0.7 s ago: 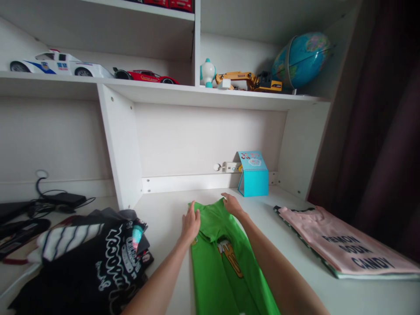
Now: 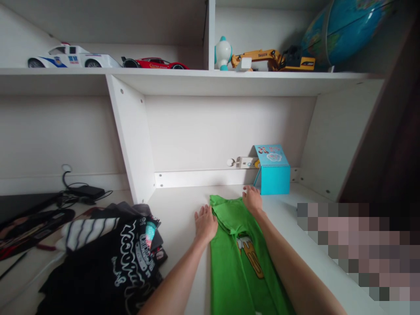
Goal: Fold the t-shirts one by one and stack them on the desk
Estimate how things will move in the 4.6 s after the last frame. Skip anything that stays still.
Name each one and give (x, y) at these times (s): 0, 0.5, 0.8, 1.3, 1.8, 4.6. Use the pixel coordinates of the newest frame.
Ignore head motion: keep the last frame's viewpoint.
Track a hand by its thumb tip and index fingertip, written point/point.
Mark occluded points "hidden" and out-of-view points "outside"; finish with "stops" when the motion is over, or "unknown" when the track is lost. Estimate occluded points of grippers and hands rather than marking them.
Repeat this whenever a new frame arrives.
green t-shirt: (243, 260) (241, 261) (242, 260) (245, 259) (247, 268) outside
left hand: (212, 216)/(211, 207) (212, 217)/(211, 207) (216, 215)/(216, 203) (221, 215)/(219, 207) (223, 216)/(217, 207) unknown
right hand: (240, 194)/(242, 191) (230, 199)/(231, 196) (240, 193)/(241, 191) (247, 197)/(249, 196) (236, 200)/(238, 194) unknown

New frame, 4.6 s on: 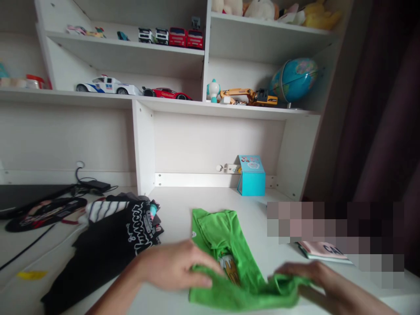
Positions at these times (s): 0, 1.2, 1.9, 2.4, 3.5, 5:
green t-shirt: (230, 261) (219, 237) (226, 232) (233, 239) (235, 254) hidden
left hand: (211, 281)/(221, 279) (198, 214)/(199, 211) (190, 207)/(198, 203) (207, 230)/(213, 225) (215, 248)/(215, 234) (221, 228)/(226, 222)

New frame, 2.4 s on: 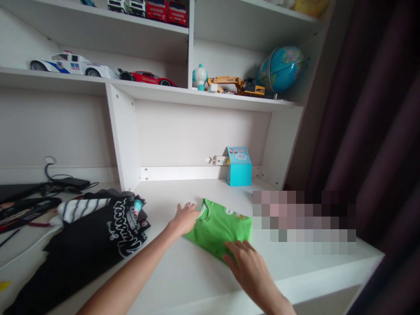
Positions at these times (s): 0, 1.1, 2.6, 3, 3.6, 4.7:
green t-shirt: (220, 229) (221, 242) hidden (295, 216) stops
black t-shirt with white lettering: (82, 247) (82, 247) (82, 247) (82, 247) (84, 246) (217, 251)
left hand: (195, 223)/(201, 217) (203, 240)/(203, 225) (208, 220)/(214, 213) (202, 226)/(208, 224) (200, 228)/(206, 229) (200, 314)/(220, 297)
right hand: (230, 254)/(224, 245) (250, 244)/(245, 238) unknown

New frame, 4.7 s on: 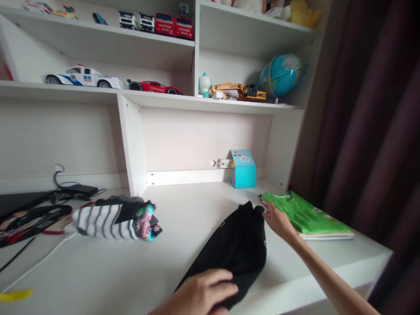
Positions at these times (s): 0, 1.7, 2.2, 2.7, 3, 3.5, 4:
black t-shirt with white lettering: (233, 252) (292, 254) (247, 190) (236, 248) (227, 242) stops
left hand: (225, 313)/(242, 295) (193, 193)/(190, 192) (182, 183)/(185, 184) (214, 218)/(213, 208) (205, 215)/(200, 205) unknown

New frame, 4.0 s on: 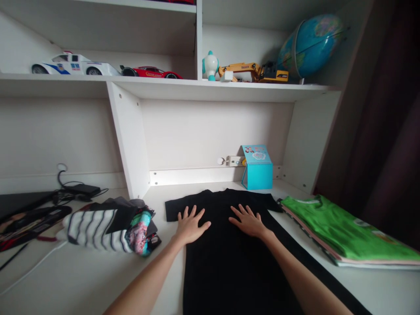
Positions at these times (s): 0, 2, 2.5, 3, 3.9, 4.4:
black t-shirt with white lettering: (236, 255) (253, 243) (252, 243) (249, 245) (246, 248) (245, 254)
left hand: (210, 222)/(203, 209) (210, 176)/(207, 173) (218, 188)/(216, 185) (221, 207)/(220, 201) (209, 197)/(209, 189) (210, 200)/(212, 196)

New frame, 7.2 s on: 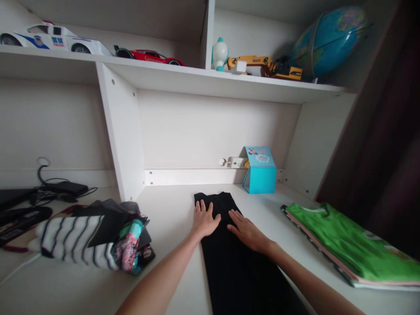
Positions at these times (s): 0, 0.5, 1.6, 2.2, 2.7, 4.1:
black t-shirt with white lettering: (236, 258) (236, 258) (245, 298) (225, 244) (225, 235) (240, 248)
left hand: (220, 215)/(211, 203) (219, 216)/(217, 207) outside (205, 217)/(203, 216) (205, 205)/(205, 200) (213, 235)/(212, 230)
right hand: (230, 228)/(230, 213) outside unknown

